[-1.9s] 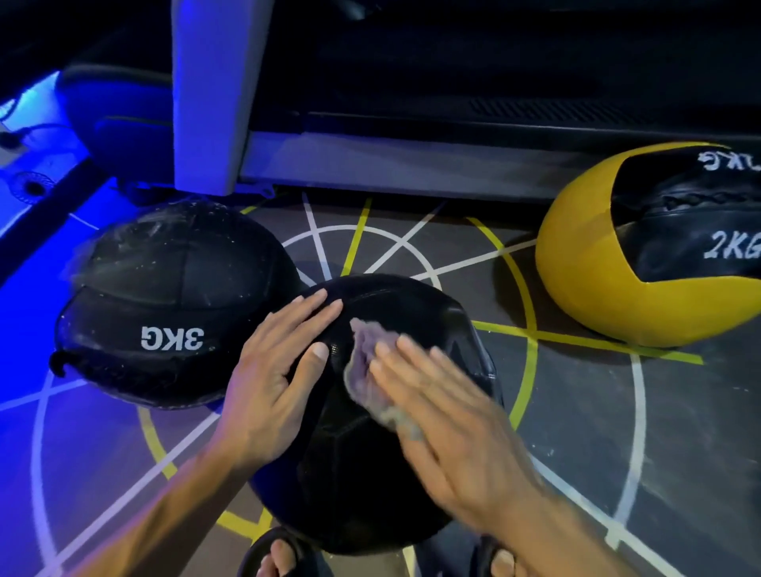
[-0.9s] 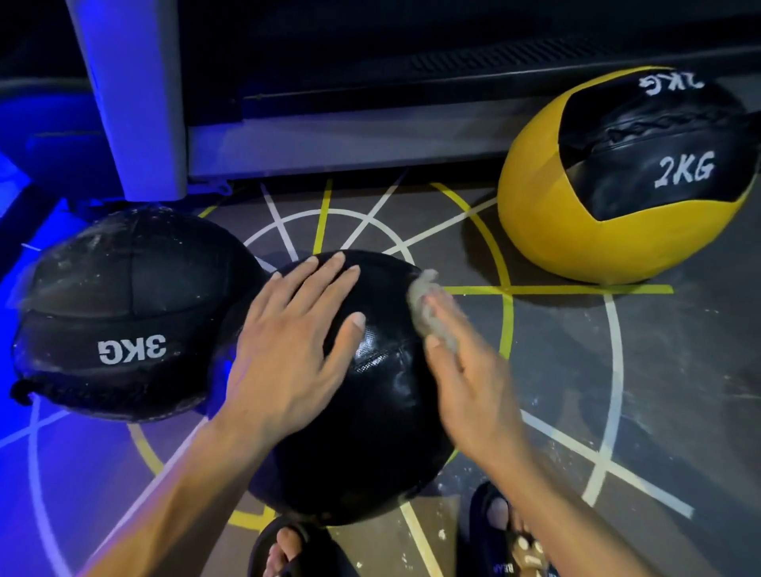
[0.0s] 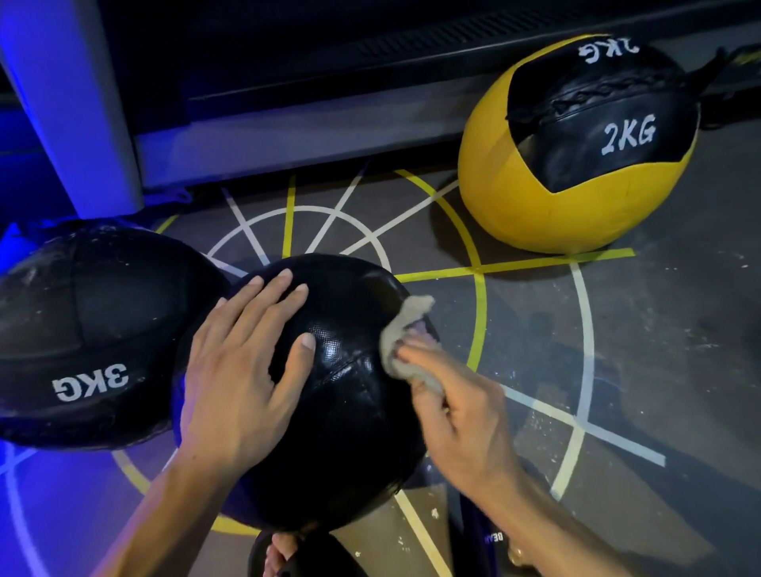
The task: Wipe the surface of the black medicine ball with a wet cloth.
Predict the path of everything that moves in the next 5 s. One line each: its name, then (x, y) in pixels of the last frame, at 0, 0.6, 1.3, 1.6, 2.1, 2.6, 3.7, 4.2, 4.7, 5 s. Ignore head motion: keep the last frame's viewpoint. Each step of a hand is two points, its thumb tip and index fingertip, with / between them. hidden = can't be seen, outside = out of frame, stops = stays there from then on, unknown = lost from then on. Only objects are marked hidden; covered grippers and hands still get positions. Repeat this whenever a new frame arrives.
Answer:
black Mountsea medicine ball: (307, 393) (308, 394) (305, 396) (305, 392) (309, 385) (311, 387) (296, 405) (304, 414) (305, 417) (296, 418)
purple-grey cloth: (407, 341) (420, 330) (496, 333) (403, 333) (342, 371) (461, 374) (352, 316) (387, 290) (387, 289) (306, 312)
left hand: (305, 333)/(300, 289) (308, 336)/(303, 292) (305, 336)/(299, 289) (304, 331)/(300, 289) (307, 306)/(306, 270) (301, 314)/(300, 277) (301, 356)/(287, 303) (312, 378)/(295, 318) (320, 386)/(272, 304) (315, 391)/(257, 301)
right hand: (422, 375)/(403, 340) (437, 335)/(415, 318) (517, 319)/(503, 297) (378, 388)/(377, 329) (331, 446)/(305, 395) (457, 366)/(449, 347) (356, 366)/(345, 310) (398, 305)/(377, 272) (395, 299)/(375, 277) (329, 340)/(297, 307)

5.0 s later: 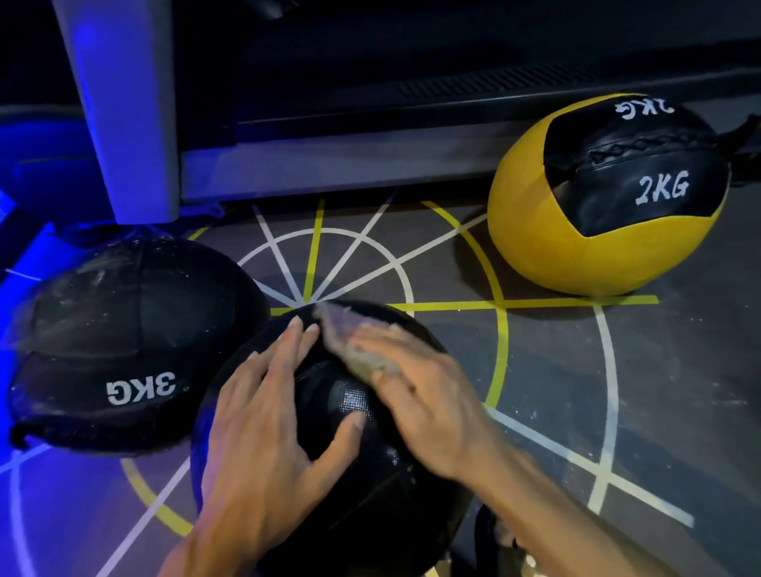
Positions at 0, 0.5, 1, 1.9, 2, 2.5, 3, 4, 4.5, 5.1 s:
black Mountsea medicine ball: (335, 443) (335, 437) (349, 411) (392, 289) (396, 292) (389, 313) (390, 322) (382, 342) (385, 341) (380, 338)
purple-grey cloth: (351, 335) (481, 419) (514, 394) (498, 265) (504, 265) (475, 240) (422, 286) (410, 224) (370, 251) (380, 290)
left hand: (355, 416)/(303, 321) (312, 397)/(272, 313) (256, 318)/(256, 273) (353, 261)/(334, 217) (358, 271)/(335, 222) (359, 325)/(333, 269) (349, 334)/(318, 278) (363, 375)/(323, 303) (369, 376)/(292, 289) (364, 368)/(303, 274)
right hand: (373, 365)/(342, 330) (468, 418)/(452, 429) (510, 379)/(489, 378) (495, 280)/(501, 249) (502, 275)/(506, 248) (482, 265)/(475, 228) (407, 342)/(392, 285) (408, 259)/(388, 227) (355, 309)/(329, 287) (385, 345)/(352, 325)

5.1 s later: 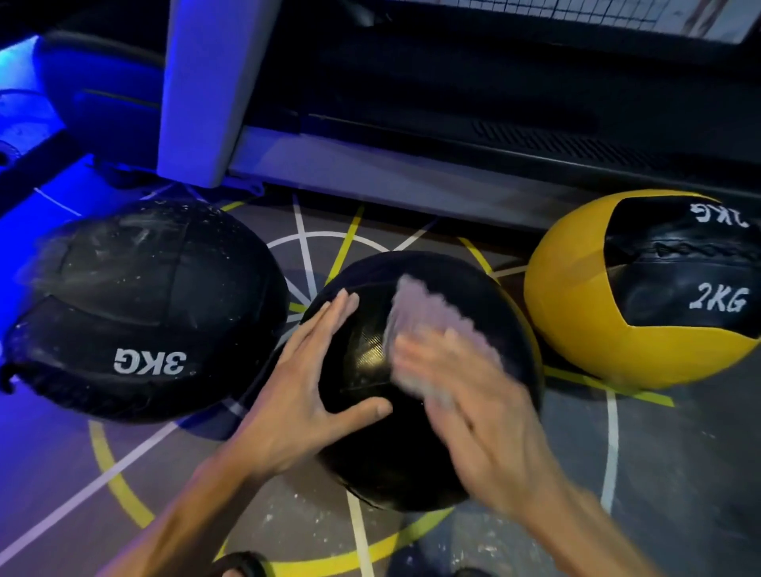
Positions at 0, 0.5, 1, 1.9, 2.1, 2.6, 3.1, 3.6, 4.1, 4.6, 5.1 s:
black Mountsea medicine ball: (419, 381) (423, 356) (428, 346) (436, 400) (429, 406) (432, 415) (422, 411) (406, 362) (415, 363) (430, 387) (441, 399)
purple-grey cloth: (430, 331) (470, 315) (512, 313) (508, 358) (545, 347) (430, 296) (543, 329) (535, 329) (368, 373) (451, 255) (438, 254)
left hand: (391, 408)/(355, 291) (398, 341)/(364, 248) (410, 319)/(373, 237) (410, 407)/(381, 307) (405, 434)/(359, 305) (415, 443)/(365, 314) (359, 395)/(320, 313) (365, 383)/(324, 289) (362, 392)/(335, 295) (401, 447)/(352, 324) (414, 470)/(367, 348)
right hand: (423, 391)/(391, 359) (462, 357)/(444, 311) (544, 318)/(513, 285) (487, 385)/(478, 329) (546, 354)/(537, 321) (437, 324)/(406, 301) (545, 329)/(527, 322) (534, 331)/(531, 307) (348, 408)/(320, 398) (437, 266)/(419, 259) (433, 281)/(410, 269)

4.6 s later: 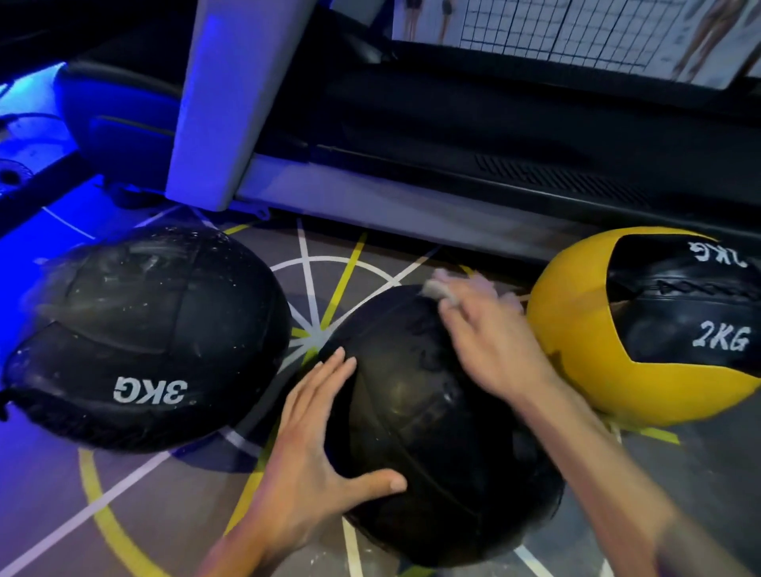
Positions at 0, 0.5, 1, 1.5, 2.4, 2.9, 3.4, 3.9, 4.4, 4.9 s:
black Mountsea medicine ball: (438, 425) (448, 438) (454, 422) (467, 437) (402, 395) (437, 335) (435, 330) (448, 334) (455, 335) (446, 342)
purple-grey cloth: (458, 289) (445, 288) (432, 306) (465, 313) (523, 486) (557, 418) (544, 354) (600, 315) (466, 298) (481, 246)
dusty black 3KG medicine ball: (150, 339) (150, 339) (150, 339) (150, 339) (150, 339) (175, 344) (158, 349) (169, 358) (179, 392) (182, 399)
left hand: (407, 489)/(359, 358) (421, 514)/(373, 382) (403, 463)/(367, 356) (415, 503)/(381, 380) (337, 294)/(330, 299) (341, 266)/(340, 273) (363, 317)/(355, 292) (394, 297)/(388, 258) (411, 298)/(403, 261) (390, 322)/(393, 275)
right hand: (444, 301)/(426, 292) (440, 315)/(417, 302) (449, 361)/(412, 331) (513, 325)/(483, 315) (525, 408)/(488, 453) (573, 337)/(523, 349) (518, 338)/(547, 302) (626, 291)/(617, 274) (463, 330)/(440, 292) (498, 266)/(479, 240)

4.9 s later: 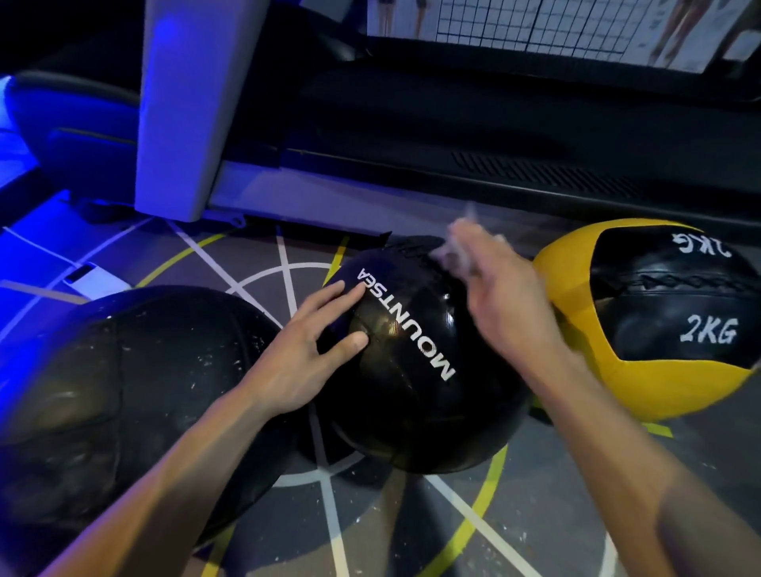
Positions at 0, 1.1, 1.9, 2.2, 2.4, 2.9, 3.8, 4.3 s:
black Mountsea medicine ball: (423, 355) (431, 387) (454, 441) (457, 455) (467, 465) (462, 468) (472, 493) (476, 476)
purple-grey cloth: (457, 250) (511, 297) (478, 309) (520, 321) (516, 311) (525, 311) (409, 320) (455, 336)
left hand: (363, 337)/(365, 286) (396, 419)/(352, 344) (461, 545)/(388, 357) (434, 507)/(403, 386) (428, 499)/(406, 406) (413, 522)/(393, 429) (418, 522)/(407, 460) (422, 512)/(363, 374)
right hand: (474, 271)/(455, 244) (511, 327)/(498, 290) (456, 335)/(436, 293) (528, 353)/(509, 304) (522, 313)/(501, 314) (529, 323)/(507, 327) (399, 348)/(371, 348) (456, 390)/(423, 361)

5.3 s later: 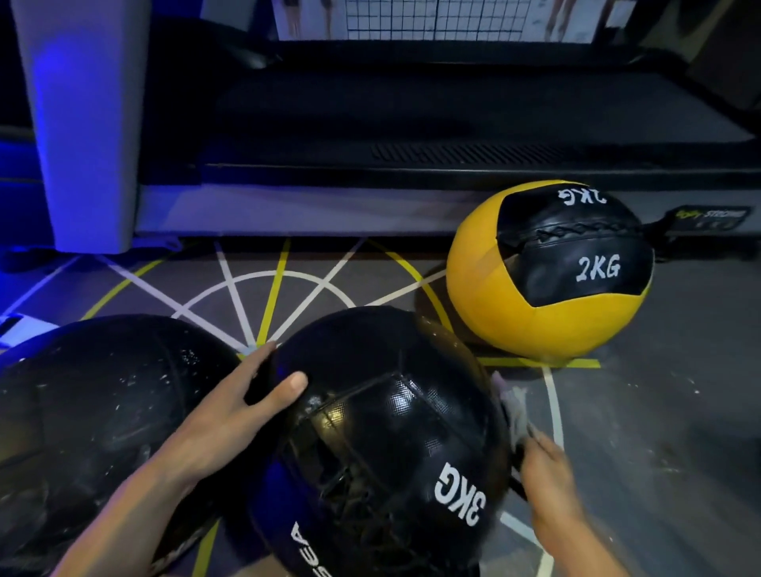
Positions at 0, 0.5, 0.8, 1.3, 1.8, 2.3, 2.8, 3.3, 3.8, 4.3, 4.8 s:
black Mountsea medicine ball: (380, 450) (382, 346) (360, 318) (353, 305) (347, 320) (346, 334) (345, 352) (367, 378) (367, 385) (371, 405) (383, 428)
purple-grey cloth: (511, 410) (517, 308) (453, 274) (449, 259) (400, 233) (378, 229) (376, 238) (411, 261) (369, 269) (423, 248) (377, 279)
left hand: (296, 378)/(279, 334) (282, 274)/(278, 257) (280, 263)/(270, 256) (316, 254)/(280, 229) (324, 310)/(287, 260) (336, 344)/(292, 281) (341, 395)/(292, 321) (354, 433)/(299, 330) (365, 453)/(305, 346) (356, 465)/(330, 402) (366, 507)/(354, 427)
right hand: (519, 434)/(501, 425) (512, 332)/(499, 308) (461, 282)/(452, 265) (465, 260)/(457, 253) (405, 238)/(398, 224) (381, 241)/(368, 236) (375, 244)/(356, 238) (415, 257)/(394, 260) (375, 263)/(356, 264) (427, 245)/(411, 243) (377, 299)/(356, 307)

